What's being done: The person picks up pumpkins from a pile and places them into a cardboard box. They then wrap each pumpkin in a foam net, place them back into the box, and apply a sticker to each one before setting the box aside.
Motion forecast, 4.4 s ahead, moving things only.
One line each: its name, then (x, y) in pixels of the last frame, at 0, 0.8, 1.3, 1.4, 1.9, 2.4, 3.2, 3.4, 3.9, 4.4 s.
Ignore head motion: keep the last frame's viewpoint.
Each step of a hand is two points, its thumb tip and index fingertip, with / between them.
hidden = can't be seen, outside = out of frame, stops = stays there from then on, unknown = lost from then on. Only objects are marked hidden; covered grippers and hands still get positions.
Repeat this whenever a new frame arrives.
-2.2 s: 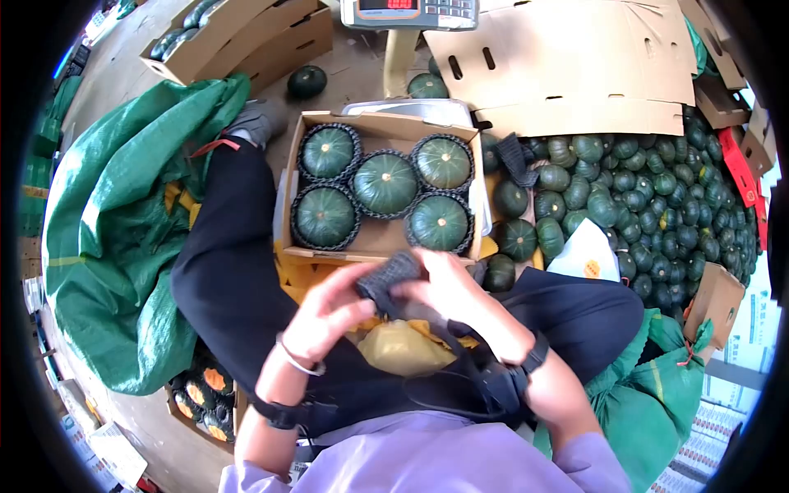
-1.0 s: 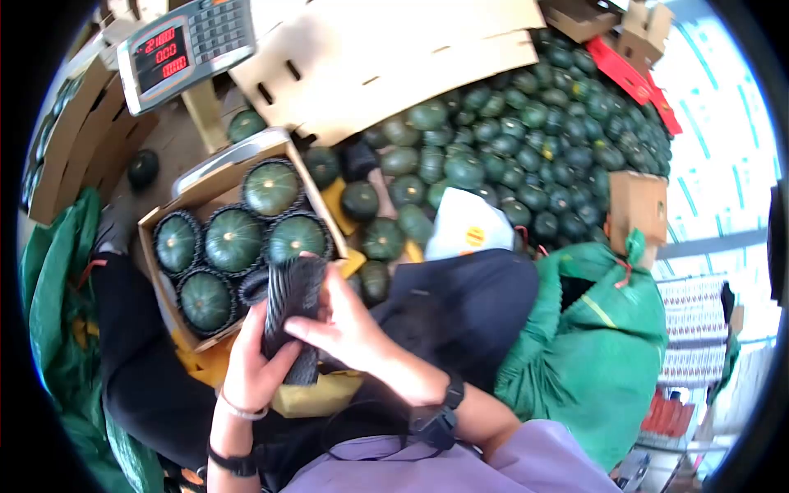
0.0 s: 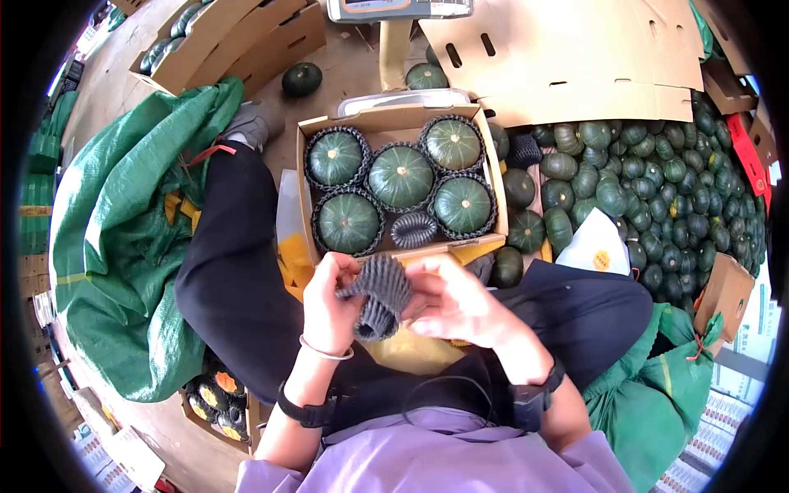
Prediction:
black foam net: (380, 296) (396, 129) stops
white sticker sheet: (595, 246) (595, 246) (628, 265) (620, 267) (640, 231) (462, 323) (242, 301) (265, 294) (256, 316) (244, 281)
orange sticker: hidden hidden hidden hidden hidden hidden (268, 307) (268, 307) (285, 316) (330, 243)
left hand: (356, 289)/(356, 262) (303, 235)/(300, 217) (307, 283)/(299, 264) (311, 280)/(306, 262) (438, 287)/(426, 238) (405, 334)/(385, 302) (222, 349)/(227, 320) (242, 348)/(248, 314) (281, 361)/(277, 342) (255, 347)/(251, 327)
right hand: (416, 327)/(407, 274) (555, 172)/(563, 169) (619, 246)/(633, 242) (625, 258)/(643, 263) (644, 208)/(649, 190) (456, 303)/(465, 271) (401, 340)/(389, 312) (366, 330)/(342, 286) (304, 344)/(302, 329) (337, 227)/(340, 231)

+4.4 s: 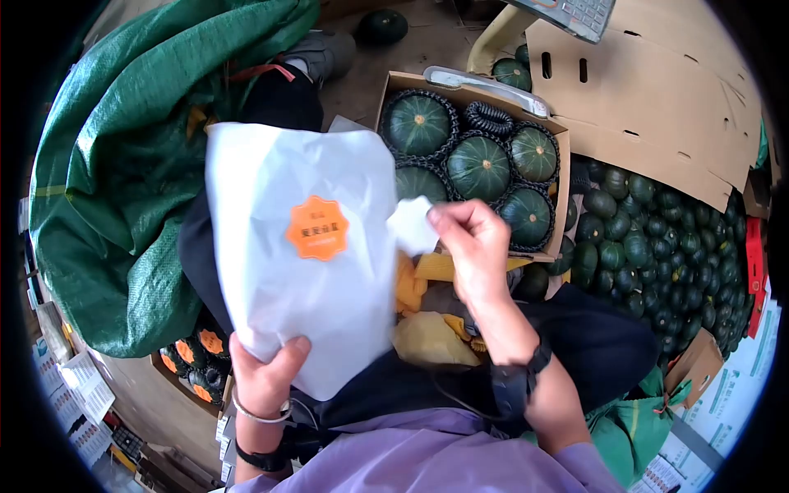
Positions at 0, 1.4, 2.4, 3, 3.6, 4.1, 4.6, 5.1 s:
white sticker sheet: (302, 253) (222, 278) hidden hidden hidden hidden hidden hidden
white sticker sheet: hidden hidden (467, 465) (447, 471) (506, 479) (513, 488) (516, 448) (510, 329)
orange sticker: (413, 226) (408, 199) stops
orange sticker: (318, 228) (417, 108) (421, 117) stops
left hand: (301, 341)/(295, 312) (181, 353)/(195, 306) (238, 347)/(234, 335) (237, 320)/(235, 312) (220, 318)/(215, 302) (467, 344)/(471, 325) (474, 275)/(462, 265) (454, 357)/(457, 354)
right hand: (434, 212)/(433, 217) (412, 126)/(417, 117) (472, 465)/(469, 465) (485, 451)/(487, 454) (552, 429)/(560, 421) (436, 314)/(435, 286) (492, 428)/(492, 423) (562, 381)/(575, 343)

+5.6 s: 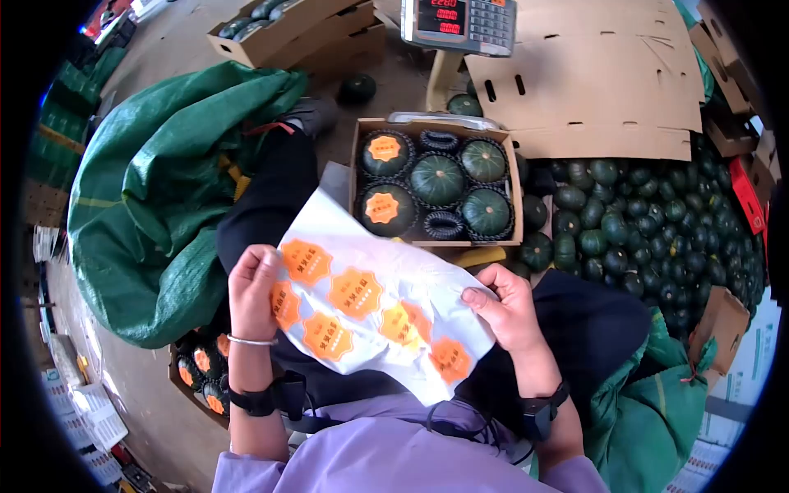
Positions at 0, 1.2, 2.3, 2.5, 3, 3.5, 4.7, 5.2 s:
white sticker sheet: (376, 302) (354, 295) (321, 261) (322, 260) (347, 283) (349, 294) (353, 315) (341, 326)
orange sticker: hidden (381, 286) (438, 170) (434, 170) (441, 173) stops
orange sticker: hidden hidden (317, 182) (317, 182) (316, 236) (371, 240) (490, 207) (490, 207)
orange sticker: hidden hidden (294, 164) (294, 164) (294, 164) (294, 164) (319, 223) (364, 213)
left hand: (270, 253)/(277, 258) (368, 332)/(376, 305) (303, 296)/(300, 265) (317, 281)/(313, 254) (335, 280)/(337, 270) (338, 300)/(344, 253) (339, 283)/(331, 252) (332, 276)/(325, 224)
right hand: (464, 293)/(470, 293) (401, 315)/(395, 296) (436, 202)/(436, 184) (417, 194)/(425, 158) (345, 287)/(333, 250) (382, 242)/(376, 244) (343, 263)/(337, 229) (388, 206)/(383, 204)

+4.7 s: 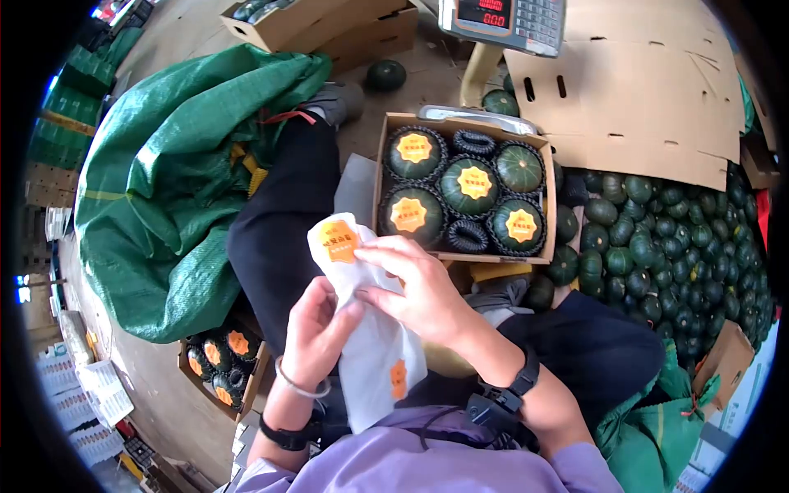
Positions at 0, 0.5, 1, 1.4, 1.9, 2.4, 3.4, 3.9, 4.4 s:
white sticker sheet: (370, 323) (356, 335) (310, 284) (262, 153) (349, 122) stops
orange sticker: (339, 240) (390, 233) (522, 162) (521, 157) (524, 165) (524, 165) hidden hidden hidden
left hand: (360, 316)/(352, 278) (353, 308)/(347, 246) (289, 238)/(286, 201) (216, 138)/(215, 120) (280, 217)/(266, 179) (382, 241)/(375, 209) unknown
right hand: (365, 294)/(361, 255) (419, 231)/(413, 227) (511, 183)/(517, 172) (506, 170)/(515, 153) (566, 201)/(565, 203) (555, 207)/(550, 204) unknown

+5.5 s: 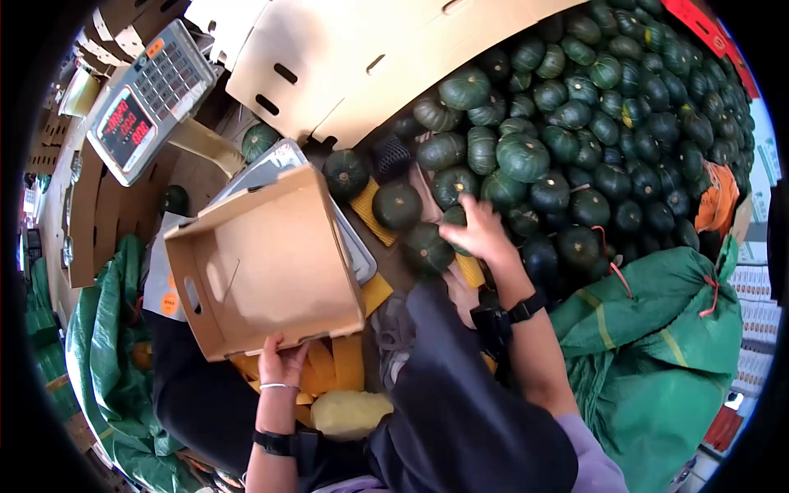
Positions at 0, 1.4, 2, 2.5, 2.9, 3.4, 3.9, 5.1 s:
cardboard box: (265, 265) (229, 259) (303, 268) (294, 261) stops
green pumpkin: (457, 223) (202, 254) (229, 266) stops
yellow-green pumpkin: hidden (237, 239) (266, 239) stops
dark green pumpkin: hidden hidden (525, 253) (538, 251) (339, 301) (271, 333) (253, 310) (248, 314)
green pumpkin: (523, 157) (523, 157) (523, 157) (523, 157) (523, 157) (443, 205) (293, 289) (293, 289)
green pumpkin: (504, 189) (504, 189) (504, 189) (504, 189) (504, 189) (504, 189) (504, 189) (329, 319)
left hand: (278, 332)/(285, 325) (216, 284)/(209, 260) (226, 325)/(210, 300) (256, 312)/(243, 286) (300, 263)/(344, 256) (242, 320)/(263, 296) (267, 326)/(232, 283) (285, 293)/(316, 272)
right hand: (446, 222)/(462, 186) (236, 262)/(213, 219) (284, 238)/(290, 222) (533, 250)/(546, 233) (459, 216)/(469, 189) (489, 184)/(428, 175) (329, 267)/(326, 240) (437, 201)/(461, 165)

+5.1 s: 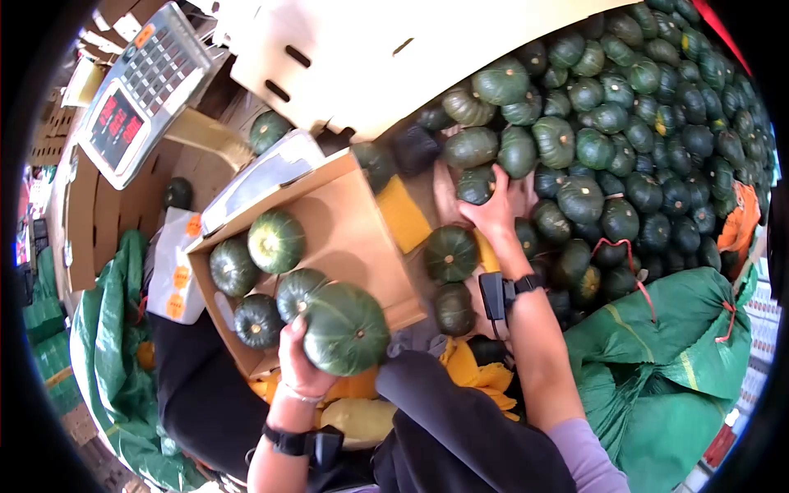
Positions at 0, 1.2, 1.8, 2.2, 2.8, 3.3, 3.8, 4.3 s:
green pumpkin: (302, 293) (302, 293) (302, 298) (323, 293) (361, 283) stops
green pumpkin: (344, 328) (387, 256) (373, 255) (293, 297) (277, 325) stops
green pumpkin: (476, 185) (322, 213) stops
yellow foam net: hidden hidden hidden hidden (347, 345) (285, 474) (256, 475) (263, 341)
left hand: (298, 316)/(332, 287) (366, 370)/(355, 360) (300, 353)/(272, 324) (368, 373)/(358, 340) (366, 364)/(361, 349) (275, 462)/(284, 449) (243, 458)/(229, 436) (251, 345)/(256, 341)
right hand: (465, 204)/(493, 166) (653, 405)/(658, 370) (355, 316)/(335, 250) (272, 368)/(265, 281) (364, 430)/(361, 397) (276, 466)/(277, 456) outside/(285, 484) (237, 317)/(243, 308)

